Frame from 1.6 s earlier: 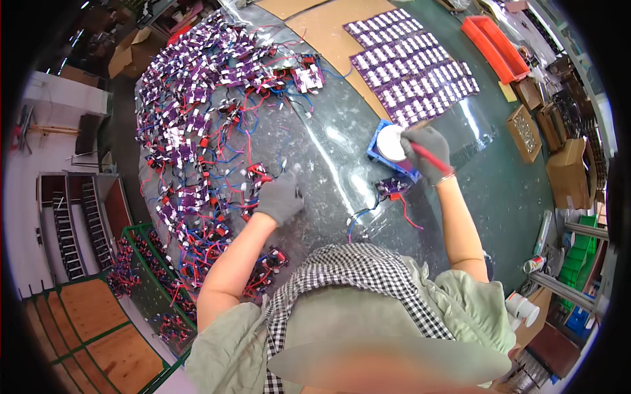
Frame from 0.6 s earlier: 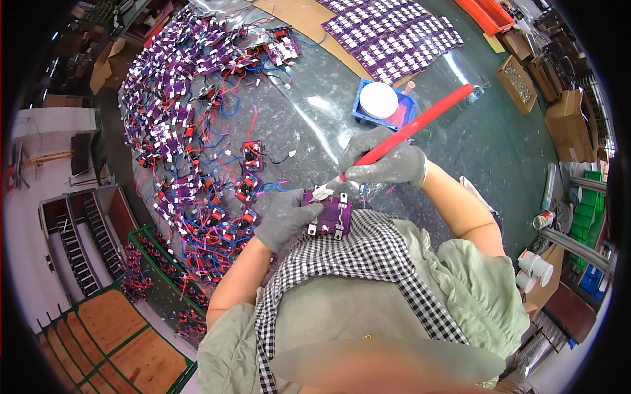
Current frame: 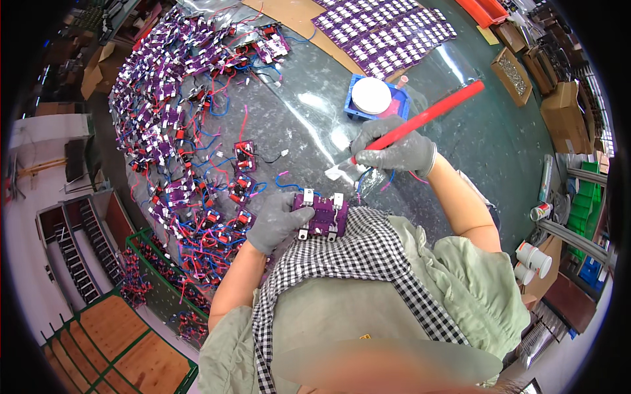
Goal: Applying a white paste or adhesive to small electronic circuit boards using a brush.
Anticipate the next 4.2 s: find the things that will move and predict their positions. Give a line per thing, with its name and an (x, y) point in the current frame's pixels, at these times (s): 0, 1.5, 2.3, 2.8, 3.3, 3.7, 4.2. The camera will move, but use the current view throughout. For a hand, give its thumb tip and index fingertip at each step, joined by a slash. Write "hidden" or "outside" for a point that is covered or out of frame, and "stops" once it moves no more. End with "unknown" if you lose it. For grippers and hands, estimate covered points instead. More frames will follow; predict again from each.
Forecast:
red-handled brush: (409, 127) (414, 154) (398, 143) (442, 104) (356, 81) (379, 77) (428, 82)
purple circuit board with wires: (320, 215) (283, 144) (271, 129) (219, 95) (222, 90) stops
purple circuit board with wires: (369, 144) (369, 144) (369, 144) (369, 144) (376, 147) (351, 151) (297, 140)
left hand: (313, 210)/(320, 205) (278, 170)/(270, 148) (259, 154)/(260, 136) (203, 100)/(214, 95) (366, 163)/(376, 162) (335, 154)/(336, 152) (281, 144)/(277, 120)
right hand: (362, 159)/(361, 156) (365, 144)/(371, 137) (355, 133)/(359, 130) (406, 88)/(408, 83) (365, 86)/(369, 87) (378, 85)/(384, 87) (398, 77)/(391, 66)

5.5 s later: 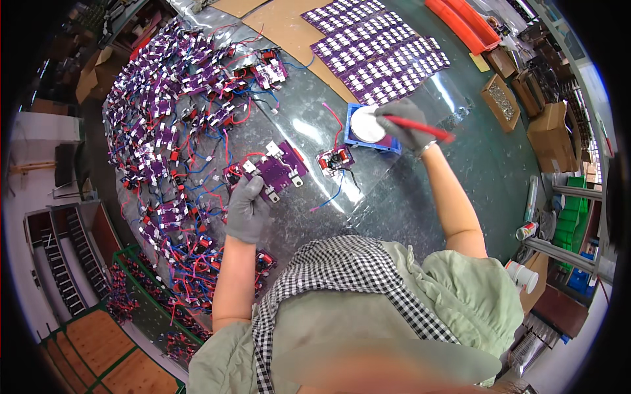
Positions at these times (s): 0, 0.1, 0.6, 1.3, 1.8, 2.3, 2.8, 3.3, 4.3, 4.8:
red-handled brush: (412, 125) (397, 142) (406, 183) (393, 199) (430, 146) (382, 137) (437, 130) (437, 151) (442, 124) (401, 160)
purple circuit board with wires: (275, 170) (284, 167) (290, 157) (269, 149) (252, 109) (246, 105) stops
purple circuit board with wires: (335, 160) (335, 160) (335, 160) (335, 160) (335, 160) (336, 153) (330, 169) (314, 183) (296, 170) (292, 158)
left hand: (266, 183)/(269, 165) (266, 175)/(271, 160) (278, 166)/(268, 158) (259, 161)/(252, 149) (248, 117)/(245, 115) (339, 182)/(352, 177) (321, 188)/(342, 182) (295, 161)/(307, 163) (265, 157)/(288, 154) (273, 166)/(283, 151)
right hand: (382, 121)/(379, 114) (378, 125)/(376, 119) (353, 167)/(358, 159) (338, 190)/(338, 182) (395, 124)/(396, 121) (375, 130)/(379, 128) (407, 113)/(405, 100) (403, 141)/(399, 132) (399, 113)/(398, 111) (382, 137)/(379, 129)

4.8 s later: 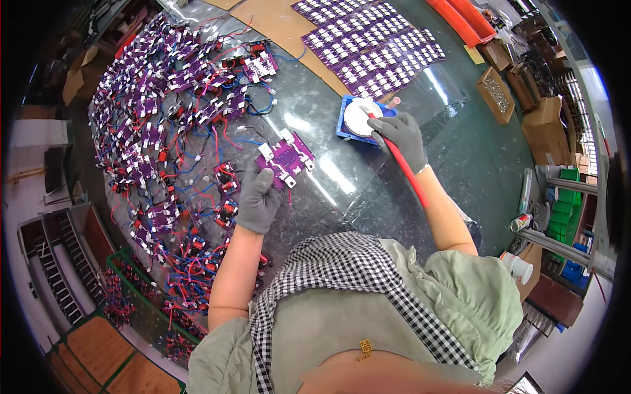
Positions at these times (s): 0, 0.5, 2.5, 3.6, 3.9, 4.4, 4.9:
red-handled brush: (397, 156) (411, 200) (364, 106) (436, 132) (438, 144) (416, 151) (428, 139)
purple circuit board with wires: (286, 159) (277, 157) (233, 101) stops
purple circuit board with wires: (226, 178) (226, 178) (226, 178) (282, 182) (291, 181) (299, 205) (291, 206)
left hand: (266, 167)/(275, 149) (261, 177)/(264, 146) (274, 126)/(268, 116) (282, 200)/(275, 162) (294, 191)/(284, 165) (265, 189)/(303, 178) (247, 187)/(284, 175)
right hand: (377, 133)/(375, 124) (356, 184)/(363, 180) (351, 112)/(357, 113) (417, 115)/(409, 102) (404, 127)/(400, 116) (351, 171)/(346, 162) (366, 158)/(365, 157)

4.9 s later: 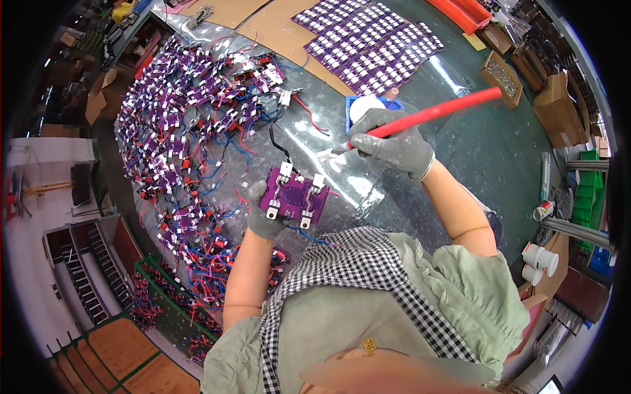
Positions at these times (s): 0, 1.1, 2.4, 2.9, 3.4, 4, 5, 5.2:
red-handled brush: (414, 119) (401, 141) (427, 94) (360, 93) (415, 78) (371, 134) (386, 126) (402, 102)
purple circuit board with wires: (296, 196) (282, 162) (282, 140) (291, 121) stops
purple circuit board with wires: hidden hidden hidden hidden (272, 210) (291, 204) (290, 215) (288, 207)
left hand: (255, 179)/(290, 169) (279, 185)/(277, 154) (284, 149)/(277, 131) (289, 169)/(283, 156) (267, 226)/(277, 204) (263, 201)/(298, 190) (261, 204)/(291, 192) (256, 200)/(281, 188)
right hand: (355, 144)/(356, 143) (380, 122)/(375, 116) (390, 95)/(391, 97) (371, 108)/(376, 107) (384, 87)/(385, 88) (322, 164)/(314, 153) (345, 163)/(342, 159) (360, 131)/(357, 124)

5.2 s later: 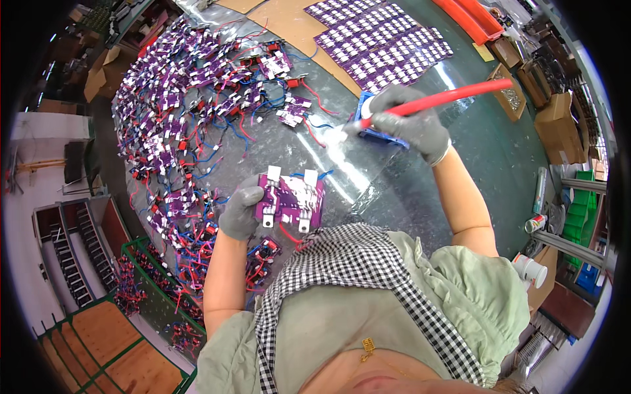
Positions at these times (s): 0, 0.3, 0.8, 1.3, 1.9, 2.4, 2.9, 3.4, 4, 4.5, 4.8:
red-handled brush: (419, 104) (419, 102) (401, 98) (415, 158) (395, 187) (410, 135) (379, 112) (403, 101) (354, 158) (357, 170) (372, 167)
white paste jar: (375, 107) (380, 113) (370, 131) (358, 140) stops
small blue plastic bin: (381, 121) (385, 123) (374, 145) (358, 153) stops
purple circuit board with wires: (290, 200) (276, 163) (272, 154) (289, 154) (278, 153) (241, 149) (214, 165) hidden hidden hidden hidden
purple circuit board with wires: (266, 248) (266, 248) (266, 248) (266, 248) (266, 248) (266, 248) (266, 248) (251, 224) (274, 237) (296, 250) (298, 251)
left hand: (257, 190)/(283, 180) (265, 182)/(271, 157) (263, 170)/(266, 156) (281, 171)/(280, 153) (269, 173)/(268, 160) (240, 157)/(236, 152) (212, 167)/(214, 159) (283, 230)/(260, 233) (254, 229)/(250, 204) (279, 241)/(273, 207) (279, 242)/(270, 209)
right hand: (373, 129)/(371, 122) (393, 109)/(395, 108) (384, 115)/(386, 118) (373, 156)/(370, 148) (354, 194)/(346, 181) (372, 131)/(372, 123) (364, 132)/(375, 130) (382, 97)/(384, 109) (327, 176)/(321, 169) (328, 203)/(325, 198) (339, 205)/(336, 197)

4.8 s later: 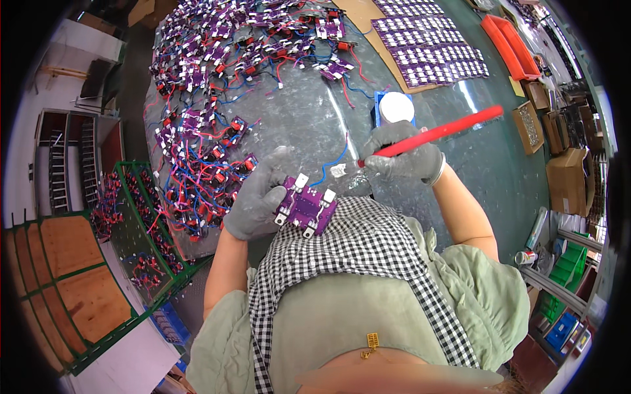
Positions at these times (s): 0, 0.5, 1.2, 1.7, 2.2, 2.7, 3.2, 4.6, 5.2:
red-handled brush: (418, 139) (472, 116) (460, 117) (436, 169) (431, 147) (425, 117) (440, 102) (412, 124) (449, 132)
white paste jar: (396, 108) (396, 108) (396, 108) (396, 108) (396, 108) (405, 131) (401, 142) hidden (396, 136)
small blue plastic bin: (393, 117) (393, 117) (393, 117) (393, 117) (393, 117) (401, 144) (391, 155) (384, 156) (384, 156)
purple circuit board with wires: (306, 206) (302, 205) (303, 111) (301, 106) (287, 88) (277, 67) (283, 75) stops
purple circuit board with wires: (236, 129) (236, 129) (236, 129) (236, 129) (236, 129) (233, 134) (232, 137) (272, 156) (290, 135)
left hand: (287, 190)/(285, 151) (272, 206)/(277, 178) (272, 133)/(273, 118) (275, 132)/(271, 125) (276, 111)/(276, 103) (271, 76)/(272, 87) (231, 144)/(218, 144) (242, 128)/(270, 129) (282, 150)/(289, 130)
right hand: (370, 168)/(367, 159) (431, 110)/(434, 105) (443, 108)/(429, 108) (379, 154)/(380, 146) (381, 139)/(380, 128) (407, 125)/(412, 129) (422, 107)/(424, 120) (355, 144)/(347, 134) (414, 131)/(413, 132)

